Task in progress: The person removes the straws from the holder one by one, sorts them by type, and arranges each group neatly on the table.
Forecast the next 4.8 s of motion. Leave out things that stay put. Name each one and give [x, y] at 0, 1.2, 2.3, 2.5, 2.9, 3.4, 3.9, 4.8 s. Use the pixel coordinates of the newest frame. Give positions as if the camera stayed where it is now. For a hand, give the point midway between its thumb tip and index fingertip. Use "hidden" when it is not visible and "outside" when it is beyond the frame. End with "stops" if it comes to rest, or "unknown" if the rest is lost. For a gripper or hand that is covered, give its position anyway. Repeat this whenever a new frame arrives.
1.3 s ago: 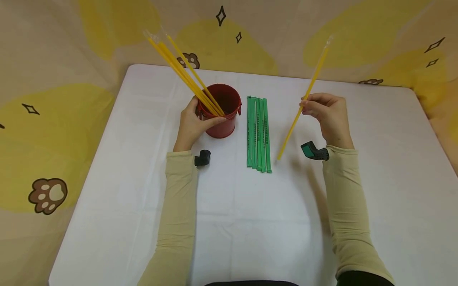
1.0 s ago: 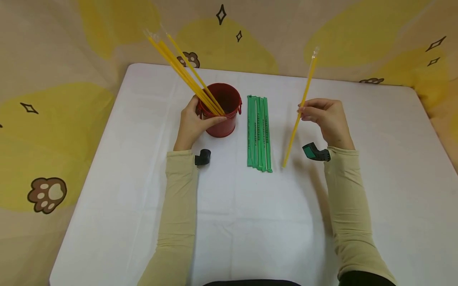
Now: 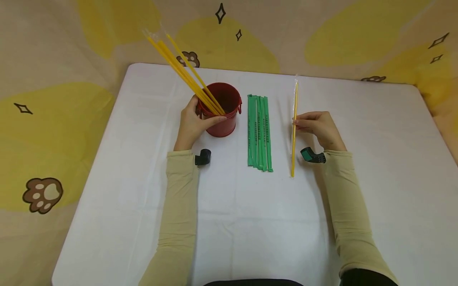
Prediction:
yellow wrapped straw: [294, 129] [289, 135] [289, 136] stops

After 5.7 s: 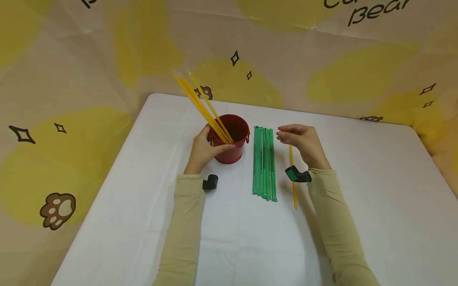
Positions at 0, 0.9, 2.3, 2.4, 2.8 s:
right hand: [275, 131] [243, 118] [217, 113] stops

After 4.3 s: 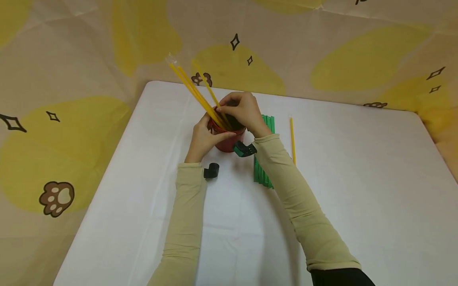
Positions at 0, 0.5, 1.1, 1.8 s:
yellow wrapped straw: [217, 105] [224, 102] [241, 88] [262, 79]
right hand: [216, 107] [221, 100] [236, 92] [255, 85]

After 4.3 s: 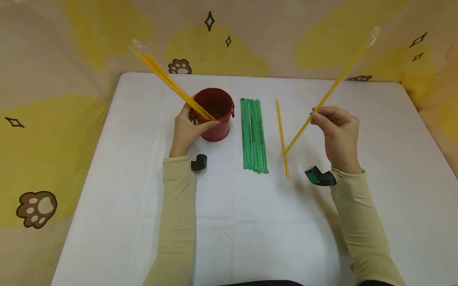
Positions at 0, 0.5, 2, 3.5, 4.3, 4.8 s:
yellow wrapped straw: [323, 101] [308, 118] [290, 134] [287, 136] stops
right hand: [311, 113] [303, 125] [287, 129] stops

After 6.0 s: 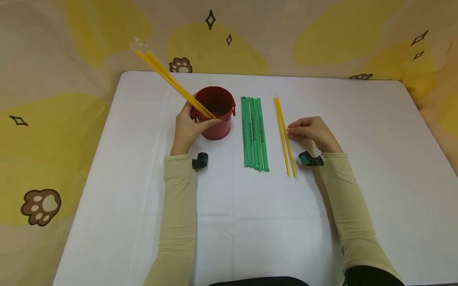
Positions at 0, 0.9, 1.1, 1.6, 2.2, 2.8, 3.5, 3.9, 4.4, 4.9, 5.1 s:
yellow wrapped straw: hidden hidden hidden hidden hidden hidden [183, 92] [183, 92] [185, 95] [187, 89] [192, 86]
right hand: [287, 128] [253, 114] [243, 111] [225, 107] [204, 102] [192, 95] [189, 95] [188, 97] [190, 100] [190, 97] [192, 93]

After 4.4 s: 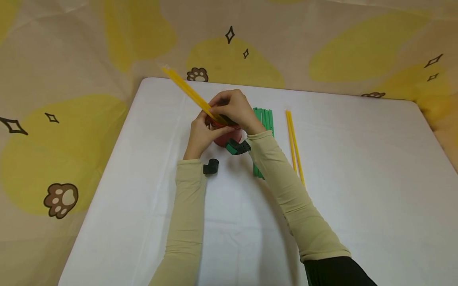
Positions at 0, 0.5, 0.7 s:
yellow wrapped straw: [203, 102] [206, 98] [211, 94]

